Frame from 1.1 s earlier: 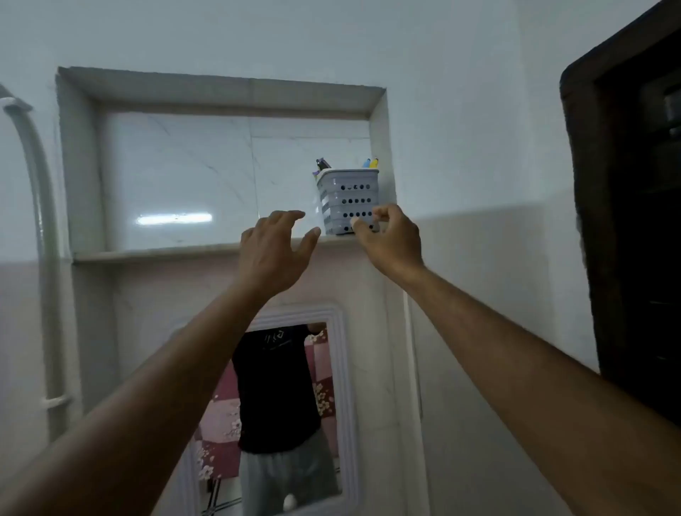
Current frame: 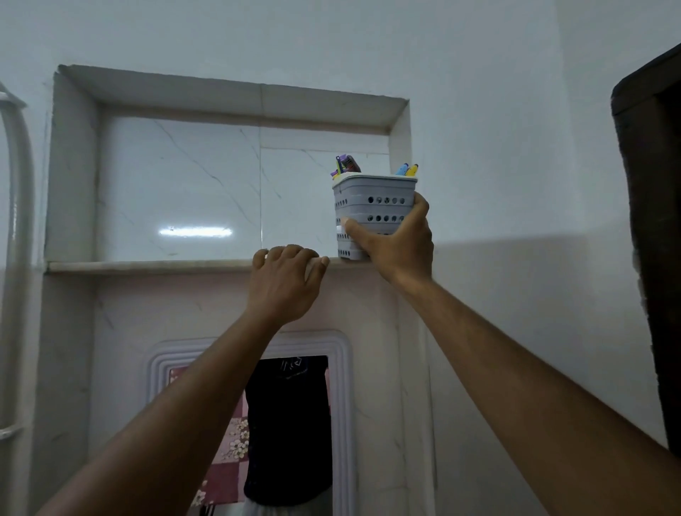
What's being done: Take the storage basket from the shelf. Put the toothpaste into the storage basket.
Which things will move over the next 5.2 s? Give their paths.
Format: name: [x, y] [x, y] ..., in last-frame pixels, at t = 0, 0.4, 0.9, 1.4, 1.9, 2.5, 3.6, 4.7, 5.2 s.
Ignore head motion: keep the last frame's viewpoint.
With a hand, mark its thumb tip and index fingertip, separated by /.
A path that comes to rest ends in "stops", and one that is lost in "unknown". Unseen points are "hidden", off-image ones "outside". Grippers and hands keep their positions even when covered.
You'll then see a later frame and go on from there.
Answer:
grey perforated storage basket: [375, 215] [402, 266] [422, 494] outside outside outside outside outside outside
left hand: [322, 258]/[315, 259] [332, 294]/[323, 276] [342, 500]/[326, 470] outside outside outside outside outside outside
right hand: [346, 218]/[409, 195] [374, 275]/[440, 239] outside/[454, 462] outside outside outside outside outside outside

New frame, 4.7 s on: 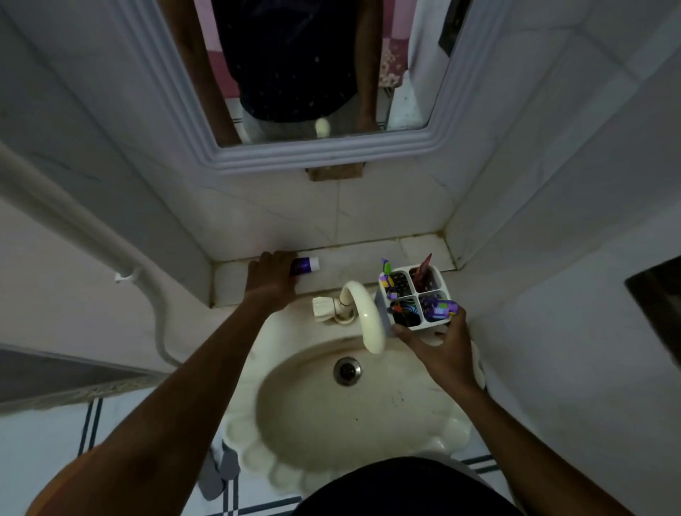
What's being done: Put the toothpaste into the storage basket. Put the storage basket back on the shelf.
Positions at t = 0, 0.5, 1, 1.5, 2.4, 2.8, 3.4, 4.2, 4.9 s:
grey perforated storage basket: [413, 301] [416, 302] [419, 305] [422, 306] [453, 312] [636, 308] hidden hidden hidden
red toothpaste tube: [422, 273] [430, 279] [448, 289] [457, 288] [508, 299] outside hidden hidden hidden
red and purple Colgate toothpaste tube: [296, 266] [314, 263] [394, 295] [420, 313] [448, 313] [656, 279] hidden hidden hidden
left hand: [295, 279]/[293, 257] [323, 257]/[314, 246] [399, 298]/[382, 284] [416, 294]/[410, 283] [407, 310]/[392, 289] [515, 316]/[473, 277] unknown
right hand: [395, 329]/[436, 302] [395, 331]/[434, 302] [391, 338]/[436, 304] [394, 339]/[437, 304] [424, 329]/[477, 295] [658, 342]/[669, 223] unknown

